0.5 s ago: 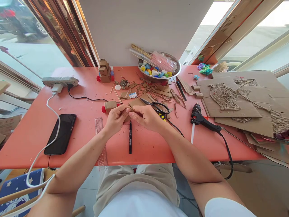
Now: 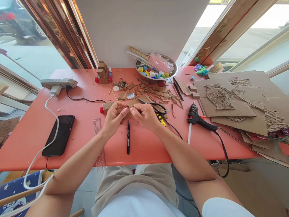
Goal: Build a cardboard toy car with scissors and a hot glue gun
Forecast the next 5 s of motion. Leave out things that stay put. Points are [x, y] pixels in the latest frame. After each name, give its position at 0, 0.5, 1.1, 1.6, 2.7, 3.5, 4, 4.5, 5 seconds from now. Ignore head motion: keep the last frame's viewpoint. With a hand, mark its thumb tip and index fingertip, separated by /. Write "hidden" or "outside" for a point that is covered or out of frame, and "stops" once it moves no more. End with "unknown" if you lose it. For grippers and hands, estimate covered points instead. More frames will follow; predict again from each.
cardboard strip with pen marks: [128, 105] [129, 109] [127, 105] [128, 105] [128, 107] [128, 111] [127, 111] [125, 106] [124, 105]
left hand: [131, 108]/[126, 108] [136, 114]/[128, 107] [130, 108]/[127, 108] [132, 110]/[129, 104] [131, 113]/[125, 110] [129, 108]/[127, 103] [128, 107]/[126, 105] [125, 104]/[117, 106] [126, 105]/[117, 107]
right hand: [130, 109]/[140, 115] [130, 107]/[141, 115] [129, 110]/[130, 114] [128, 110]/[131, 108] [131, 111]/[134, 110] [123, 113]/[126, 113] [120, 112]/[126, 116] [124, 114]/[121, 113] [122, 109]/[128, 107]

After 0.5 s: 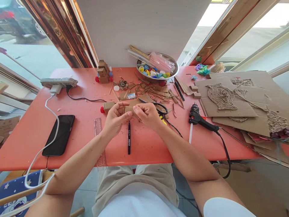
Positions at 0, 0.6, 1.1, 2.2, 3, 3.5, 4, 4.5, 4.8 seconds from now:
cardboard strip with pen marks: [129, 109] [128, 105] [128, 105] [129, 107] [128, 111] [127, 111] [125, 106] [125, 105] [126, 107]
left hand: [137, 114]/[128, 107] [131, 108]/[128, 107] [133, 110]/[129, 104] [131, 113]/[125, 110] [130, 107]/[128, 103] [129, 107]/[127, 105] [126, 104]/[117, 105] [127, 105]/[117, 107] [131, 105]/[131, 105]
right hand: [131, 107]/[142, 115] [129, 109]/[131, 114] [128, 110]/[131, 108] [131, 111]/[134, 110] [123, 113]/[127, 113] [120, 112]/[126, 115] [124, 114]/[122, 113] [123, 109]/[128, 107] [124, 108]/[124, 111]

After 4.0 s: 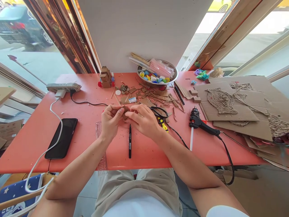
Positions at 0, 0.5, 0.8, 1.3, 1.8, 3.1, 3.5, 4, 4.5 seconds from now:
cardboard strip with pen marks: [126, 110] [126, 109] [127, 111] [128, 111] [129, 112] [131, 113] [133, 112] [131, 113] [132, 117]
left hand: [127, 108]/[119, 109] [128, 109]/[119, 111] [132, 109]/[132, 109] [130, 111]/[132, 110] [129, 109]/[132, 109] [127, 114]/[137, 120] [140, 120]/[136, 120] [138, 114]/[130, 123] [140, 119]/[129, 127]
right hand: [125, 118]/[123, 117] [124, 113]/[130, 111] [125, 112]/[126, 114] [125, 110]/[128, 119] [124, 116]/[125, 117] [122, 119]/[128, 115] [123, 114]/[130, 114] [127, 113]/[136, 115] [131, 117]/[141, 120]

